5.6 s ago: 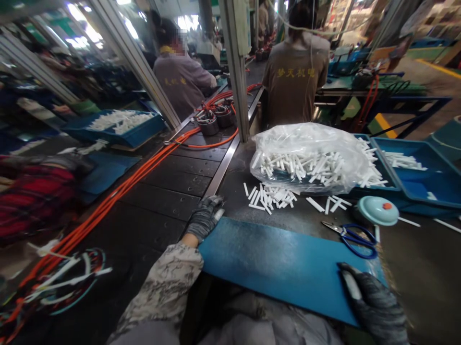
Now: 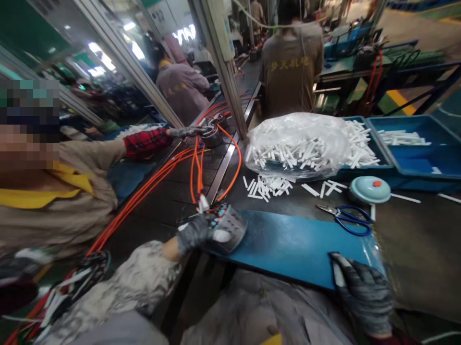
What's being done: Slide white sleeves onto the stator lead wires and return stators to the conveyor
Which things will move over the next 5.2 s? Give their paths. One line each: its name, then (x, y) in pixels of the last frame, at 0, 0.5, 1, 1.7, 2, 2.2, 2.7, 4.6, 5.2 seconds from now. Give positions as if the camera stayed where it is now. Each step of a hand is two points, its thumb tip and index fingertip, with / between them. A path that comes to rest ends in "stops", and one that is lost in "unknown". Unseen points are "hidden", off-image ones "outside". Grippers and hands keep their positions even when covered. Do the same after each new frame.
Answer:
wound stator with orange cable: hidden (247, 227) (246, 228) (256, 231) (256, 233) stops
right hand: (339, 266)/(335, 254) (291, 255)/(288, 238) (261, 218)/(253, 214) (270, 214)/(275, 218) (273, 221)/(274, 219) (276, 221)/(266, 209) (250, 225)/(248, 225) (257, 216)/(251, 210) (254, 223)/(251, 220)

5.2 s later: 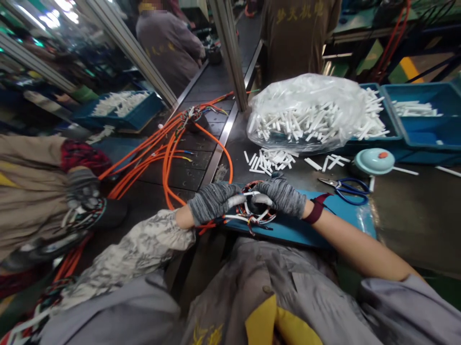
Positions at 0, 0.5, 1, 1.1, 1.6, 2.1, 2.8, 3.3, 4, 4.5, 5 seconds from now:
wound stator with orange cable: (257, 205) (257, 203) (268, 196) (270, 194) (267, 198) (275, 200) stops
white insulating sleeve: hidden (314, 163) (311, 163) (309, 162) (308, 187) (296, 177) (316, 201) (307, 211) (303, 212) (303, 209) (310, 206)
left hand: (243, 195)/(243, 193) (248, 220)/(258, 214) unknown
right hand: (256, 195)/(253, 192) (339, 163)/(334, 159) (314, 166)/(318, 165) (311, 165)/(315, 164) (311, 190)/(304, 180) (295, 178)/(291, 173) (315, 206)/(311, 199) (309, 215)/(300, 207) (301, 216)/(296, 208) (309, 205)/(302, 201) (289, 235)/(298, 242)

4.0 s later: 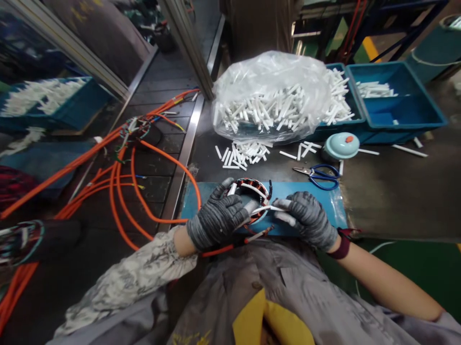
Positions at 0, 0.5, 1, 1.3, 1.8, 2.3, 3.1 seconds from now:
white insulating sleeve: hidden hidden (312, 150) (312, 150) (307, 145) (303, 223) (265, 238)
left hand: (244, 215)/(255, 208) (245, 225)/(251, 208) (244, 235)/(252, 230) (246, 234)/(257, 231) (247, 232)/(256, 229) stops
right hand: (275, 213)/(272, 204) (282, 202)/(276, 197) (265, 236)/(276, 239) (286, 220)/(287, 227) (293, 154)/(299, 150) (297, 224)/(292, 216) (269, 224)/(269, 242)

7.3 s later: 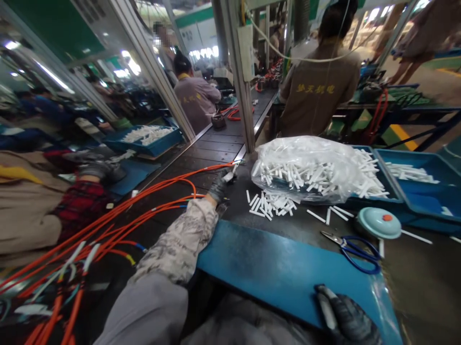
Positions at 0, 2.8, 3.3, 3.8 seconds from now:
wound stator with orange cable: (223, 199) hidden (173, 230) hidden

